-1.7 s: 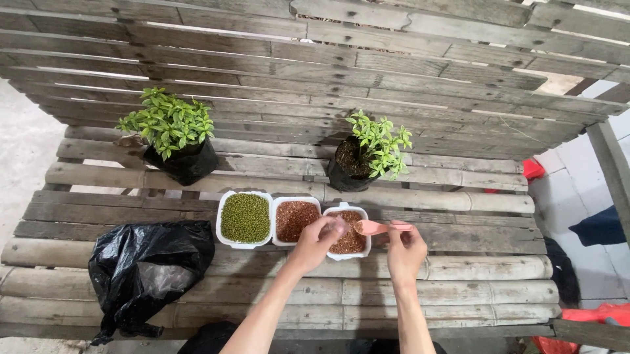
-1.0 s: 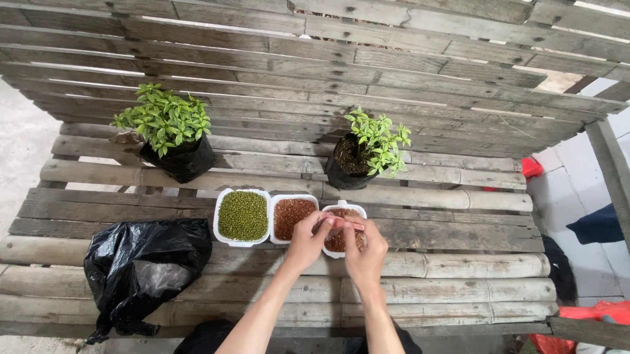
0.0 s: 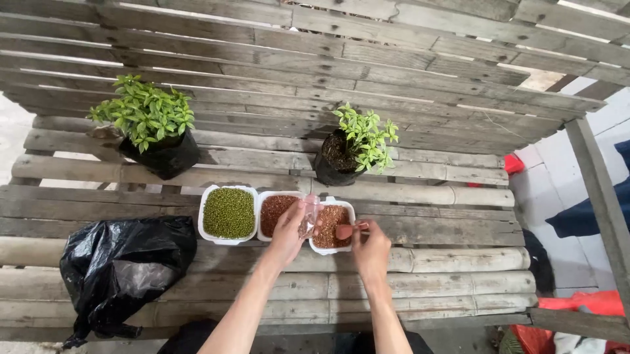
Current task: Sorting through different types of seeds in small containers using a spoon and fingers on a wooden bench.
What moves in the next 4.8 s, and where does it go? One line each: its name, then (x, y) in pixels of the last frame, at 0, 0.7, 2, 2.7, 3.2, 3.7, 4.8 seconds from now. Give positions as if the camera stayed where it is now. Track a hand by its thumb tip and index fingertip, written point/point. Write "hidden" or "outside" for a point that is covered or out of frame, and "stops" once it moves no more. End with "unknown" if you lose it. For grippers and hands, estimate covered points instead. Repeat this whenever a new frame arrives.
pink plastic spoon: (351, 229) (363, 224) (374, 211) (365, 214) (363, 213) (344, 216) (364, 214)
small clear plastic seed bag: (310, 214) (314, 218) (303, 234) (296, 218) (299, 219) (289, 217) (322, 224)
left hand: (303, 201)/(318, 197) (319, 208)/(322, 203) (298, 223)/(311, 211) (281, 193)/(301, 193) (291, 198)/(308, 197) (281, 196)/(298, 201) (326, 221)/(326, 218)
right hand: (358, 227)/(356, 225) (375, 222)/(373, 221) (383, 213)/(384, 207) (376, 214)/(376, 208) (371, 215)/(370, 209) (348, 218)/(347, 211) (379, 216)/(375, 210)

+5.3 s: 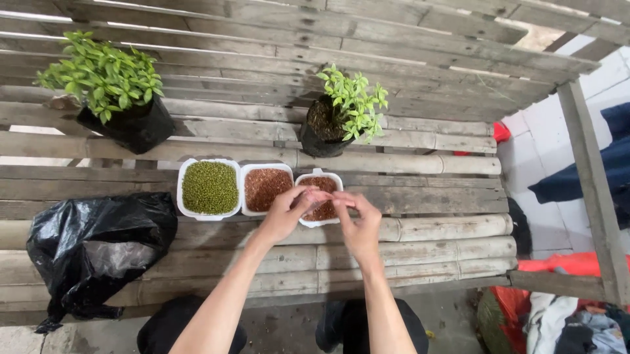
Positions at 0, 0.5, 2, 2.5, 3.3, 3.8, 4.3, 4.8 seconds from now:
pink plastic spoon: (330, 198) (329, 198) (342, 205) (356, 195) (338, 196) (357, 192) (348, 190) (334, 186)
small clear plastic seed bag: (308, 202) (311, 201) (302, 191) (307, 198) (304, 197) (294, 196) (283, 191) (286, 194)
left hand: (317, 193)/(322, 187) (316, 194)/(320, 193) (304, 184)/(309, 180) (314, 198)/(315, 192) (311, 195)/(311, 191) (291, 183)/(300, 180) (274, 173)/(292, 167) (278, 178)/(296, 173)
right hand: (335, 199)/(332, 197) (337, 200)/(332, 194) (350, 205)/(349, 201) (368, 196)/(367, 189) (342, 195)/(342, 195) (366, 190)/(368, 187) (356, 194)/(354, 188) (338, 198)/(335, 188)

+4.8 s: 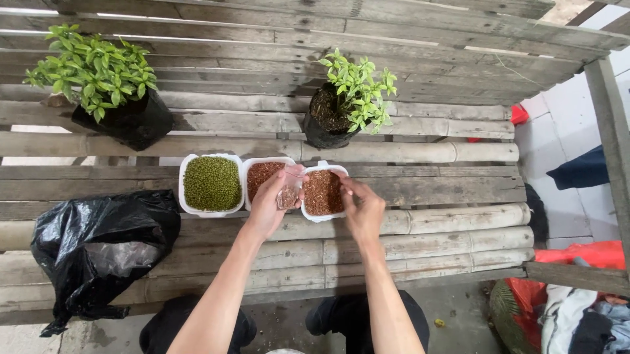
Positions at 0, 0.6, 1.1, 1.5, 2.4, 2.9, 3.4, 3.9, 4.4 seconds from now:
pink plastic spoon: (341, 178) (355, 189) (342, 177) (341, 191) (352, 181) (340, 184) (346, 188) (353, 188) (357, 189)
small clear plastic seed bag: (290, 187) (295, 187) (297, 188) (298, 188) (298, 187) (298, 188) (300, 187) stops
left hand: (281, 171)/(300, 165) (288, 171)/(303, 166) (291, 174)/(303, 170) (292, 175)/(304, 172) (293, 175)/(305, 169) (294, 175)/(306, 173) (294, 176)/(304, 172) (295, 177)/(306, 170) (302, 181)/(310, 174)
right hand: (345, 190)/(341, 180) (361, 197)/(356, 189) (347, 187)/(342, 179) (342, 197)/(337, 191) (355, 189)/(353, 180) (344, 194)/(338, 186) (353, 196)/(349, 188) (365, 190)/(360, 185) (368, 189)/(365, 184)

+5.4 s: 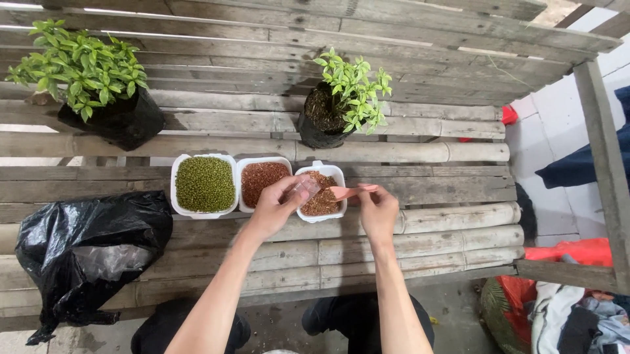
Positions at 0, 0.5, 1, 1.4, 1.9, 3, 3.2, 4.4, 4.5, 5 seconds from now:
pink plastic spoon: (349, 191) (344, 185) (321, 192) (317, 193) (355, 179) (349, 196) (365, 191) (321, 183) stops
left hand: (308, 189)/(309, 176) (322, 198)/(318, 183) (315, 189)/(319, 186) (308, 187)/(316, 184) (301, 182)/(306, 174) (313, 185)/(316, 176) (316, 192)/(317, 178) (308, 185)/(313, 172) (307, 185)/(313, 175) (303, 179)/(310, 178)
right hand: (362, 189)/(358, 187) (357, 181)/(350, 184) (325, 193)/(319, 187) (324, 194)/(318, 189) (367, 188)/(370, 179) (360, 195)/(357, 194) (377, 187)/(371, 183) (324, 184)/(318, 180) (322, 186)/(317, 183) (331, 190)/(322, 185)

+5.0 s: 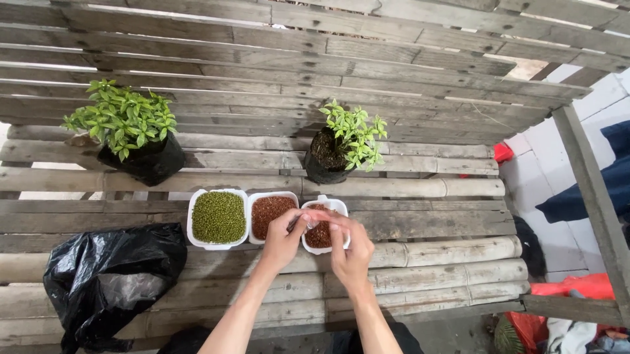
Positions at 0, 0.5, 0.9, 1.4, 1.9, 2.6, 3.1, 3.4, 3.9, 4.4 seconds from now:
pink plastic spoon: (324, 216) (357, 218) (354, 222) (351, 232) (343, 232) (355, 217) (337, 216) (331, 225) (352, 223) (340, 225)
left hand: (311, 213)/(317, 212) (310, 214)/(316, 209) (311, 215)/(317, 207) (312, 216)/(317, 206) (313, 218)/(317, 208) (321, 229)/(324, 218) (317, 224)/(323, 214) (320, 225)/(327, 216) (313, 219)/(320, 211) (313, 220)/(320, 211)
right hand: (337, 224)/(328, 219) (367, 215)/(365, 216) (362, 221)/(360, 221) (357, 225)/(357, 228) (348, 230)/(346, 230) (367, 216)/(361, 213) (347, 216)/(341, 213) (333, 224)/(327, 222) (359, 219)/(355, 218) (348, 225)/(343, 222)

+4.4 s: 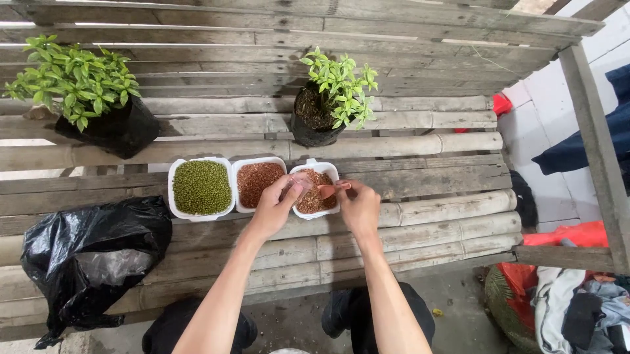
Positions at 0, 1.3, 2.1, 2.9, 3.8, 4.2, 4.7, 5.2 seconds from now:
pink plastic spoon: (333, 189) (349, 178) hidden hidden hidden hidden hidden (328, 194)
small clear plastic seed bag: (299, 187) (301, 184) (308, 204) (318, 197) (317, 192) (308, 195) (290, 197) (273, 200)
left hand: (302, 185)/(309, 175) (305, 183)/(311, 171) (312, 185)/(327, 181) (326, 220)/(323, 206) (313, 202)/(316, 200) (318, 210)/(314, 195) (302, 217)/(294, 204) (286, 216)/(279, 204)
right hand: (340, 188)/(335, 185) (357, 178)/(353, 175) (313, 199)/(310, 195) (330, 185)/(332, 188) (331, 184)/(332, 188) (314, 192)/(316, 194) (297, 189)/(299, 189) (280, 191)/(284, 191)

